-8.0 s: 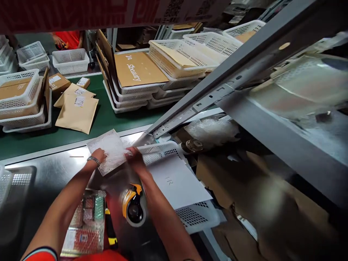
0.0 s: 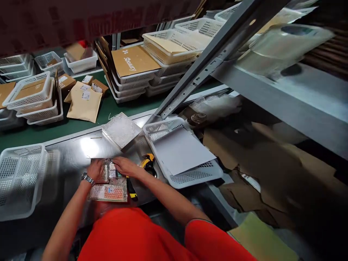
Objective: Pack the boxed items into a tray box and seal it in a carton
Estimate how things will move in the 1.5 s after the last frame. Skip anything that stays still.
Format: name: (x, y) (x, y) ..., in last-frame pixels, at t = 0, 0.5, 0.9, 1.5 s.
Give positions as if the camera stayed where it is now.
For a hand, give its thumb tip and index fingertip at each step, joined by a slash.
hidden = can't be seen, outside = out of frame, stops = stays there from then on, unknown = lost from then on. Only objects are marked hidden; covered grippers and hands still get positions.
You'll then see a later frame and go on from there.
left hand: (101, 166)/(104, 160) (89, 166)/(91, 161) (100, 167)/(98, 159) (96, 163)/(93, 155)

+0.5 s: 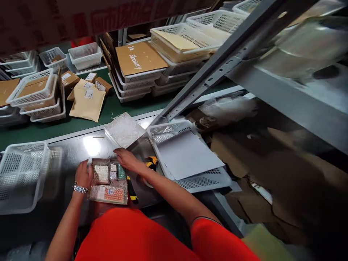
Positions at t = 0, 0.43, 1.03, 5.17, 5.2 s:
white shredded paper filler: (125, 130) (125, 130) (124, 131) (110, 191) (112, 192)
left hand: (90, 166)/(91, 161) (101, 168)/(99, 159) (97, 164)/(94, 155) (101, 190)/(103, 178) (101, 190)/(104, 179)
right hand: (118, 156)/(113, 155) (103, 140)/(99, 141) (117, 128)/(118, 125) (116, 188)/(113, 181) (117, 187)/(113, 181)

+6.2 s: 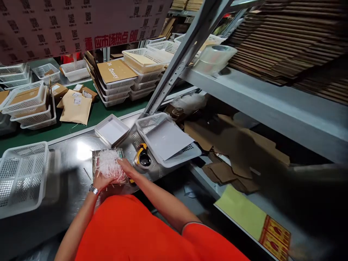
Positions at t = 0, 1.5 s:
white shredded paper filler: (110, 165) (109, 152)

